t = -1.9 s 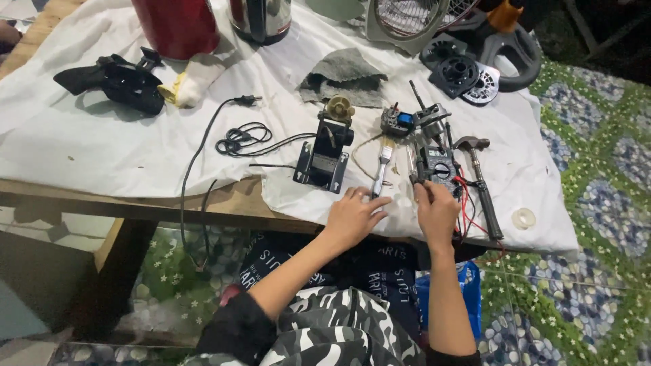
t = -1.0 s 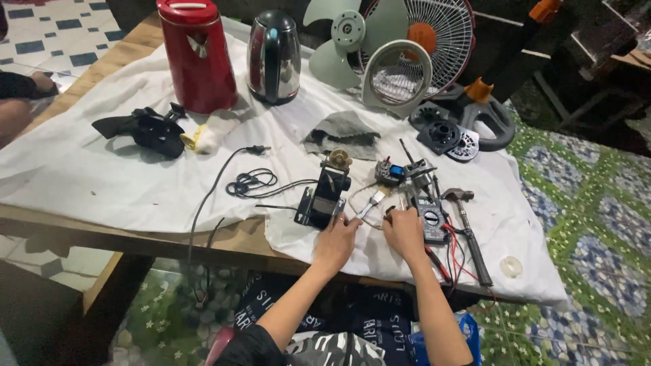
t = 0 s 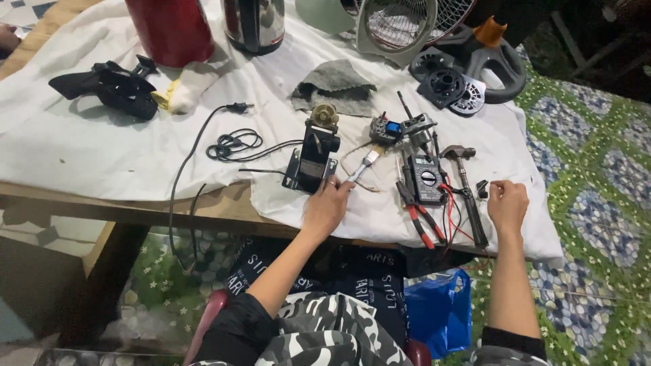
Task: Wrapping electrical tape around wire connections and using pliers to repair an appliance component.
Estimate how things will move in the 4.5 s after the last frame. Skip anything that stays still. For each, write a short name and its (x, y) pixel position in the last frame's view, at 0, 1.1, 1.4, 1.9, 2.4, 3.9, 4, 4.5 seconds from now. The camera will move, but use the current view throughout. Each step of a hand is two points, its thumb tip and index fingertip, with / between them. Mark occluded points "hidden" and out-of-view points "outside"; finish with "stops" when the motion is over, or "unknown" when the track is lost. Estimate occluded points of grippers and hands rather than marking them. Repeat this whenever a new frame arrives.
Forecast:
left hand: (345, 192)/(350, 189) (343, 196)/(349, 196) (344, 195)/(349, 192) (341, 195)/(347, 179) (341, 196)/(346, 180) (355, 200)/(351, 189) (355, 201)/(352, 191) (246, 167)/(243, 153)
right hand: (492, 185)/(494, 185) (352, 217)/(352, 207) (365, 215)/(361, 206) (374, 212)/(372, 210) (369, 223)/(366, 218) (373, 221)/(375, 214) (373, 222)/(375, 214) (378, 221)/(381, 212)

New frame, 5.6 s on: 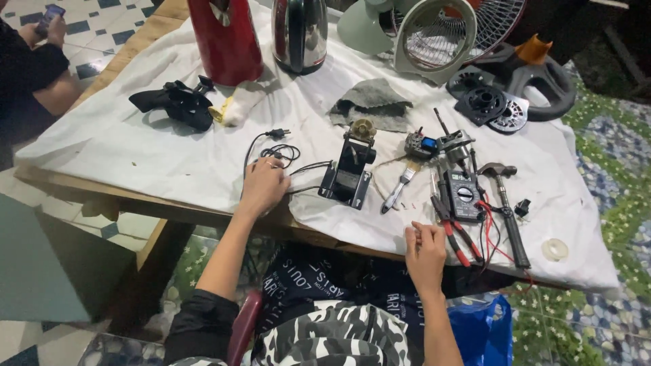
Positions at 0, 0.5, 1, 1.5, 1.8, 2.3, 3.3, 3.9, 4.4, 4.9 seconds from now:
long black power cord with plug: (245, 168) (245, 168) (245, 168) (245, 168) (247, 178) (249, 188) (244, 218) (244, 218) (144, 169) hidden
coiled thin black cord: (279, 157) (242, 198) (345, 297) (293, 118) (308, 130) (299, 146) stops
left hand: (289, 180)/(283, 181) (246, 205)/(238, 201) (342, 316)/(346, 303) (298, 120)/(301, 116) (306, 124)/(304, 110) (283, 221)/(274, 201) (242, 288)/(257, 279) (244, 260)/(239, 256) (136, 253)/(137, 236) (192, 278)/(182, 288)

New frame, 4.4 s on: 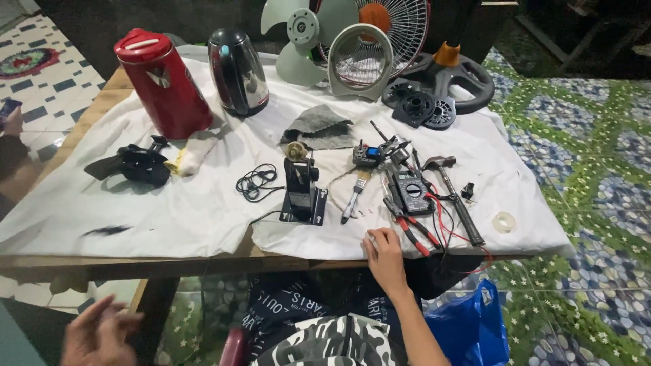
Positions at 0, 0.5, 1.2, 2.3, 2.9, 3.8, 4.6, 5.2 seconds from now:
black appliance unit with brass wheel: (300, 185) (300, 185) (300, 185) (309, 183) (309, 179) stops
red-handled pliers: (408, 224) (408, 224) (408, 224) (408, 224) (392, 209) (361, 201) stops
black multimeter probe: hidden hidden hidden hidden hidden (450, 214) (439, 181) (331, 215)
left hand: (105, 316)/(105, 299) (169, 330)/(161, 344) (268, 265)/(256, 261) (316, 211)/(299, 179) (308, 208)/(297, 187) (305, 205)/(297, 194) (296, 200)/(289, 191) (323, 236)/(332, 227)
right hand: (366, 241)/(368, 232) (365, 239)/(368, 231) (364, 239)/(367, 234) (374, 239)/(377, 229) (391, 223)/(399, 210) (427, 199)/(433, 193) (435, 183)/(436, 184) (391, 235)/(392, 229)

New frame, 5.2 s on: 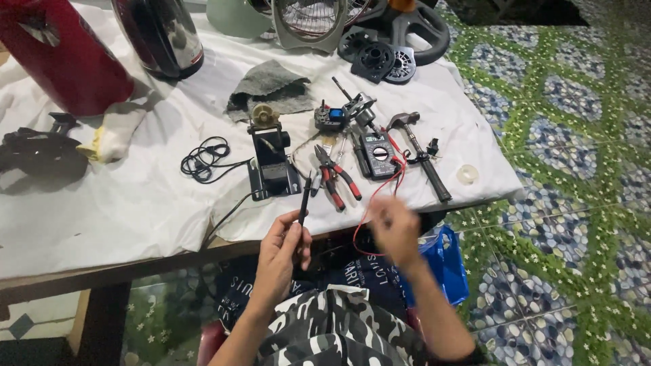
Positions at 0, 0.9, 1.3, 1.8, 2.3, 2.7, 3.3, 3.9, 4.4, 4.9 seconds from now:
small paintbrush: (319, 173) (319, 173) (319, 173) (319, 173) (319, 173) (319, 173) (319, 173) (319, 173) (320, 164) (331, 185)
black appliance unit with brass wheel: (270, 155) (270, 155) (270, 155) (270, 155) (270, 155) (270, 155) (270, 155) (270, 141) (255, 128) (253, 126)
black multimeter probe: (304, 201) (231, 203) (229, 199) (266, 204) (270, 231) (456, 142) (405, 75) (385, 110) stops
red multimeter probe: (384, 208) (397, 130) (330, 203) (318, 216) (369, 181) (427, 133) (400, 86) (382, 119) stops
left hand: (297, 227)/(306, 214) (227, 237)/(238, 214) (222, 229)/(228, 216) (252, 228)/(266, 221) (286, 226)/(282, 215) (296, 208)/(265, 183) (292, 203)/(243, 172) (290, 174)/(250, 136) (278, 157)/(237, 122) (281, 154)/(238, 123)
right hand: (368, 212)/(369, 206) (403, 152)/(401, 141) (341, 227)/(337, 213) (327, 239)/(321, 219) (363, 211)/(359, 199) (438, 147)/(424, 158) (395, 78)/(404, 72) (355, 144)/(357, 118) (313, 189)/(311, 171) (345, 143)/(346, 123)

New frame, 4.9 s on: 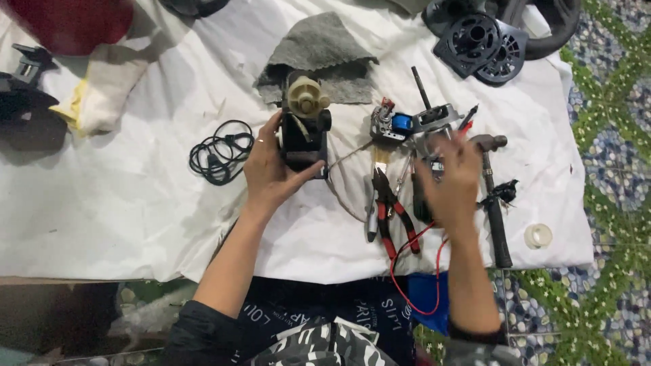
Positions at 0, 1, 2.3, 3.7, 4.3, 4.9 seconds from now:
black appliance unit with brass wheel: (304, 125) (312, 120) (307, 118) (302, 148) stops
small motor with blue coil: (393, 125) (386, 140) (387, 155) (393, 244) outside outside
left hand: (328, 165)/(283, 111) (332, 165)/(288, 110) (300, 164)/(281, 136) (375, 260)/(343, 176) outside/(364, 290) outside/(344, 311)
right hand: (411, 165)/(425, 142) (366, 158)/(384, 121) (321, 224)/(325, 217) (431, 214)/(417, 216) (393, 356)/(395, 343) outside

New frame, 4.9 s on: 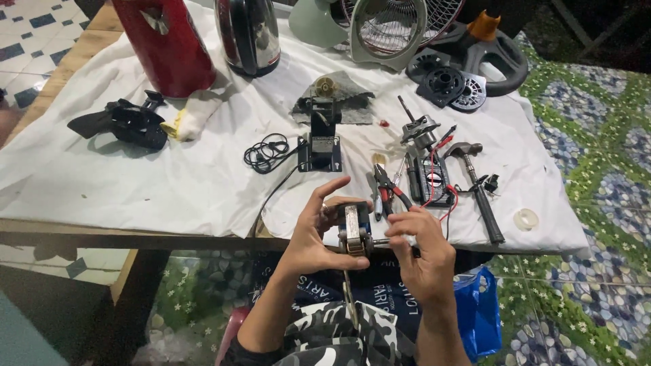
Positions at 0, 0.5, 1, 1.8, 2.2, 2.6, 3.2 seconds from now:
small motor with blue coil: (355, 229) (346, 228) (345, 221) (343, 179) stops
white work glove with yellow cuff: (192, 117) (192, 117) (192, 117) (192, 117) (194, 111) (245, 143) (368, 211)
left hand: (363, 267)/(348, 179) (360, 264)/(342, 175) (359, 250)/(342, 170) (352, 199)/(343, 164) (199, 129)/(184, 114) (225, 134)/(233, 126) (359, 210)/(358, 198)
right hand: (385, 237)/(390, 235) (374, 245)/(378, 238) (375, 230)/(379, 224) (344, 222)/(346, 194) (340, 220)/(346, 192) (321, 229)/(333, 184) (375, 211)/(376, 202)

